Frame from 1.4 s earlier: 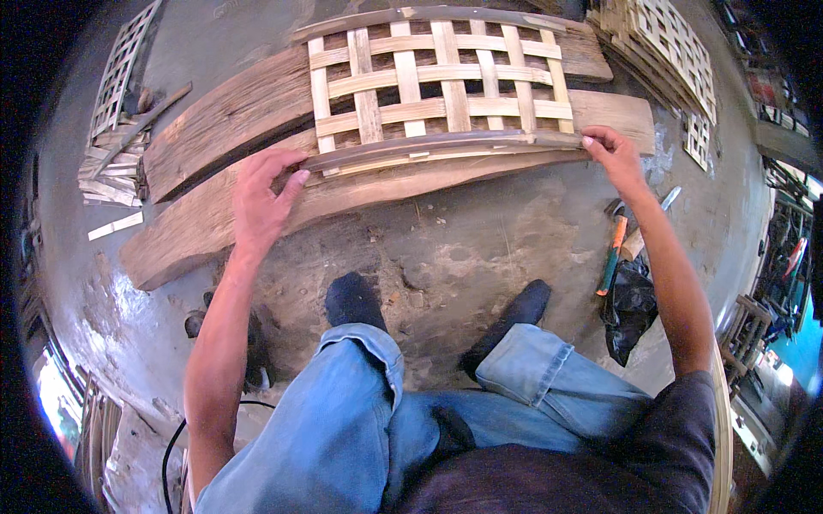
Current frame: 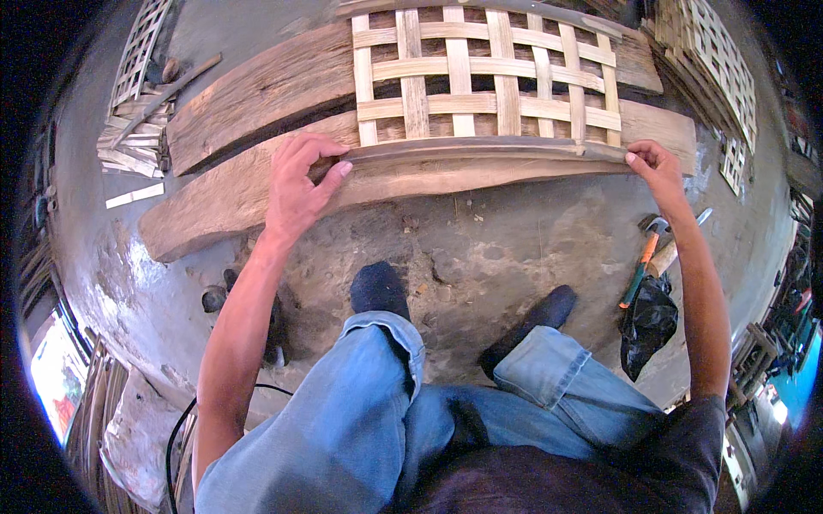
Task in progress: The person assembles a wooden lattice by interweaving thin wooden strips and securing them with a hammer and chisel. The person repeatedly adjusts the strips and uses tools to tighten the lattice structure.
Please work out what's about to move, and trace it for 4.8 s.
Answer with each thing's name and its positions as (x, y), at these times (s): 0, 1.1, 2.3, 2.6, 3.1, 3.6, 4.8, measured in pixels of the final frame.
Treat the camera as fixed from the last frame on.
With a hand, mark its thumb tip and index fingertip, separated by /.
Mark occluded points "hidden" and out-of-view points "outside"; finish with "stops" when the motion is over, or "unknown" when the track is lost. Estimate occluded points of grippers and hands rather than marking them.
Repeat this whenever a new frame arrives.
long dark bamboo strip: (495, 146) (496, 150) (514, 146) (490, 133) (494, 144) stops
left hand: (346, 166)/(341, 150) (339, 171)/(332, 156) (338, 157)/(337, 142) (327, 159)/(323, 140) (331, 164)/(327, 147) (342, 164)/(334, 146) (336, 159)/(332, 142)
right hand: (629, 157)/(629, 152) (619, 161)/(621, 157) (641, 155)/(638, 157) (672, 289)/(673, 295) (643, 314)/(644, 313) (648, 319)/(650, 320) outside

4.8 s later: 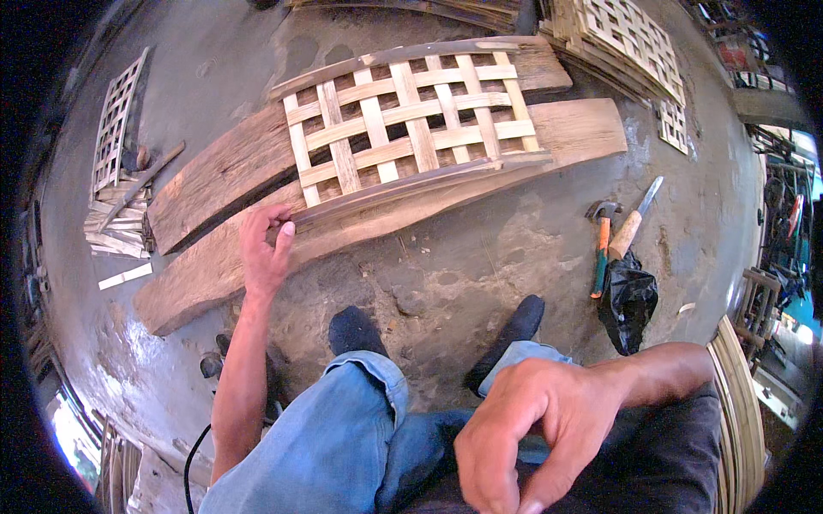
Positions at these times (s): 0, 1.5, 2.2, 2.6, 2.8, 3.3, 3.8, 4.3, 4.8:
long dark bamboo strip: (422, 182) (333, 206) (433, 168) (428, 179) stops
left hand: (291, 224)/(286, 210) (201, 201)/(230, 171) (292, 210)/(295, 205) (298, 215)/(296, 212) (299, 217)/(295, 213) (296, 218)/(292, 214) (299, 219)/(293, 215) (302, 223)/(295, 214) (305, 223)/(299, 217)
right hand: outside/(504, 508) (460, 227)/(445, 210) (566, 146)/(560, 139) (560, 149)/(556, 142) (556, 152)/(553, 145) (551, 154)/(550, 150) (550, 156)/(551, 152) (553, 156)/(557, 151) (555, 154)/(559, 152)

